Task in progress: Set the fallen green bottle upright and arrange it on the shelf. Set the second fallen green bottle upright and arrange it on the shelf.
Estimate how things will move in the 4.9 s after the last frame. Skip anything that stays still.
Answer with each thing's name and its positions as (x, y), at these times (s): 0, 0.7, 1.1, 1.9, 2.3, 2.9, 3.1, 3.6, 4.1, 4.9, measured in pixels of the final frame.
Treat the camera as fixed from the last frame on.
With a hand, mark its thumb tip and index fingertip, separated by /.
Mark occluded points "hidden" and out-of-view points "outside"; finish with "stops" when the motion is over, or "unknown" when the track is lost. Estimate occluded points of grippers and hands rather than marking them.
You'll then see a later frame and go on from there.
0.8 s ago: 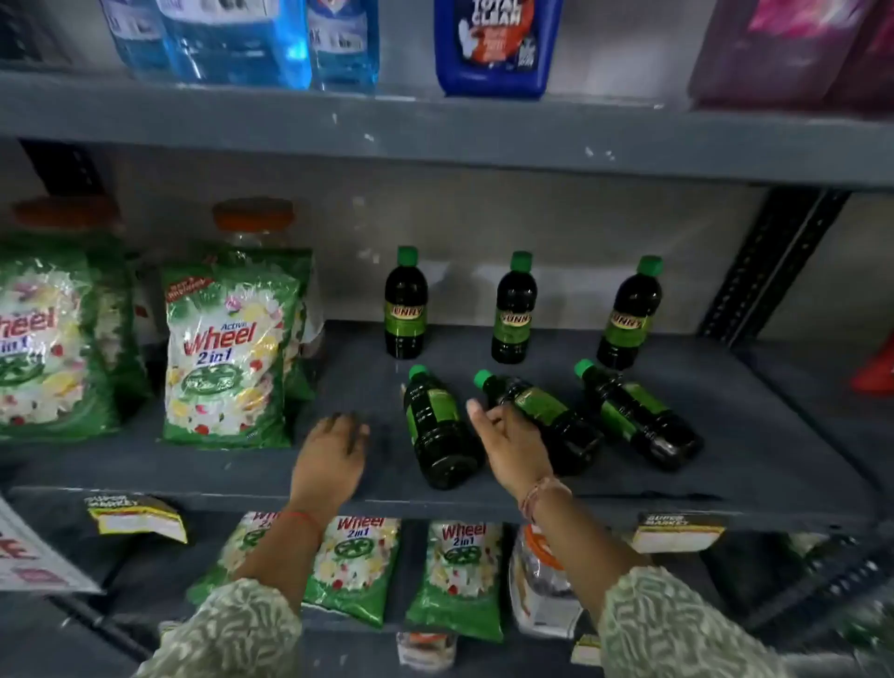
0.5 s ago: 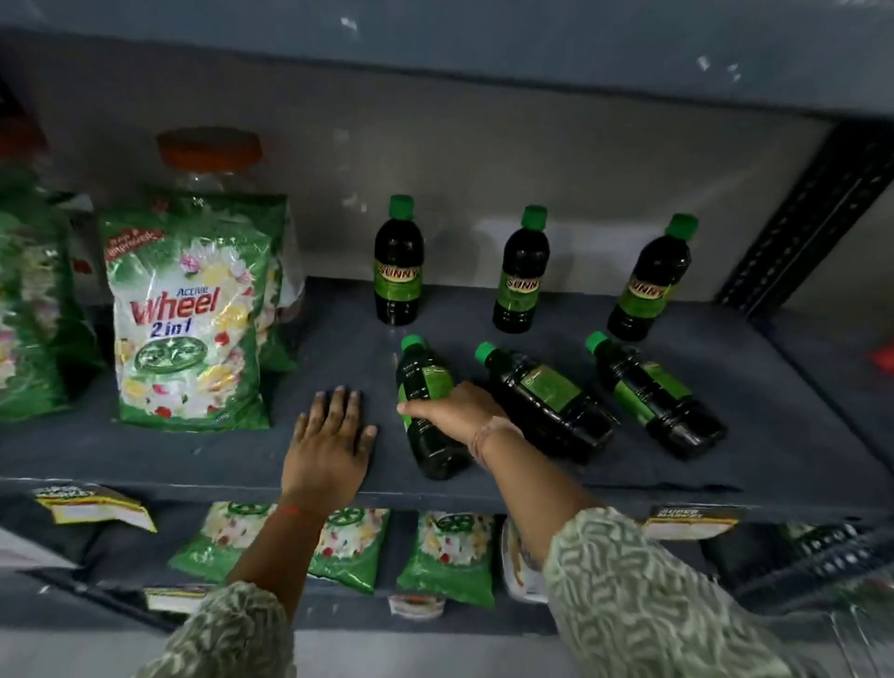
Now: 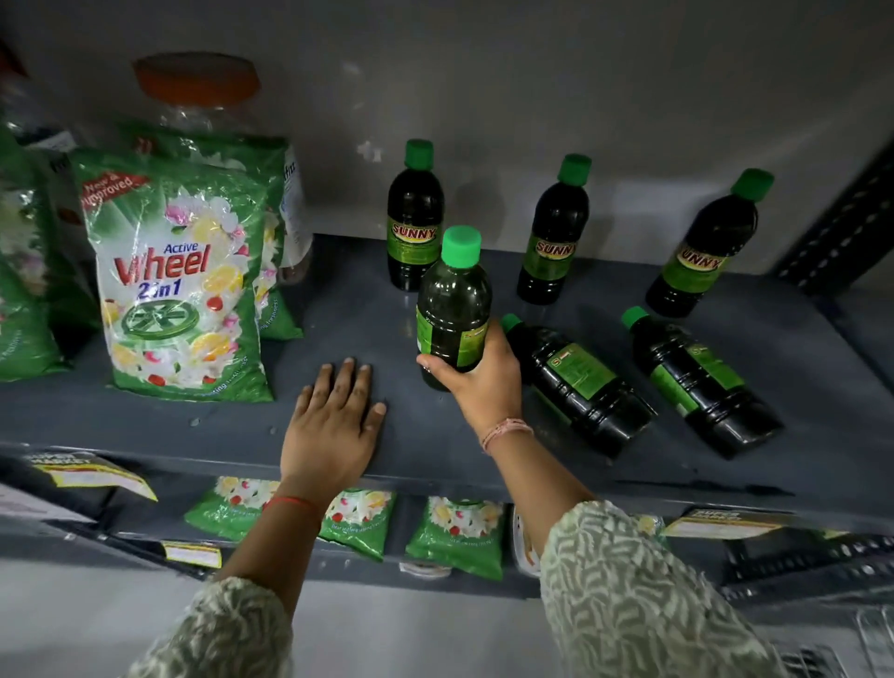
dark green Sunny bottle with green cap: (453, 312) (457, 311) (455, 312) (455, 353) (455, 381) stops
dark green Sunny bottle with green cap: (580, 384) (580, 384) (580, 384) (580, 384) (580, 384) (560, 355) (571, 308) (571, 318) (570, 319) (572, 358)
right hand: (417, 356)/(467, 322) (403, 368)/(479, 326) (416, 376)/(473, 338) (433, 426)/(470, 378) (439, 459)/(470, 401) (536, 382)/(591, 339) (519, 338)/(601, 320) (513, 363)/(595, 324) (530, 388)/(593, 332) (534, 426)/(574, 377)

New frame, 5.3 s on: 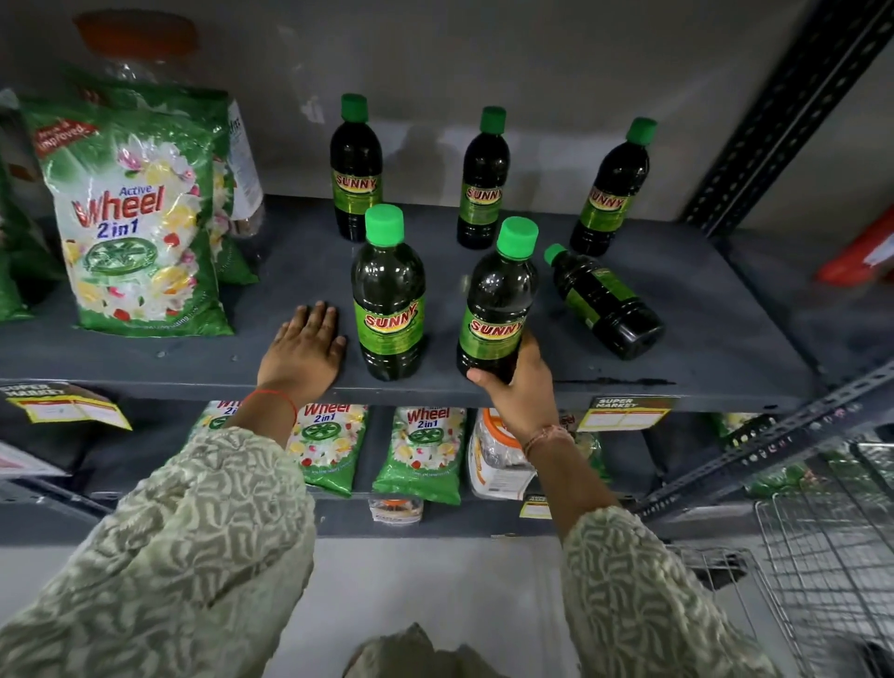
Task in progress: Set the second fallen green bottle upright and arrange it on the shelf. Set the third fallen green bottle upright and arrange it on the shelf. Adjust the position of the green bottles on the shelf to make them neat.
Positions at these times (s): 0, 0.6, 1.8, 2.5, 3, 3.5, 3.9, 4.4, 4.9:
dark green Sunny bottle with green cap: (388, 298) (388, 298) (388, 298) (388, 298) (388, 298) (388, 298) (388, 298) (388, 298) (367, 293)
dark green Sunny bottle with green cap: (499, 305) (496, 305) (496, 305) (496, 305) (496, 305) (496, 305) (523, 306) (533, 304) (504, 302)
dark green Sunny bottle with green cap: (606, 302) (595, 297) (582, 258) (588, 258) (599, 304) (589, 306) (674, 316) (699, 317) (699, 317)
left hand: (339, 334)/(329, 303) (345, 342)/(333, 309) (345, 341)/(334, 309) (344, 341)/(333, 308) (346, 342)/(335, 309) (515, 404)/(450, 348) (536, 376)/(493, 347) (495, 391)/(426, 358) (402, 357)/(354, 326)
right hand: (470, 371)/(504, 329) (568, 320)/(623, 290) (537, 309)/(603, 275) (526, 309)/(584, 292) (546, 361)/(591, 349) (542, 368)/(590, 344) (621, 374)/(666, 361) (580, 402)/(652, 366) (470, 375)/(512, 332)

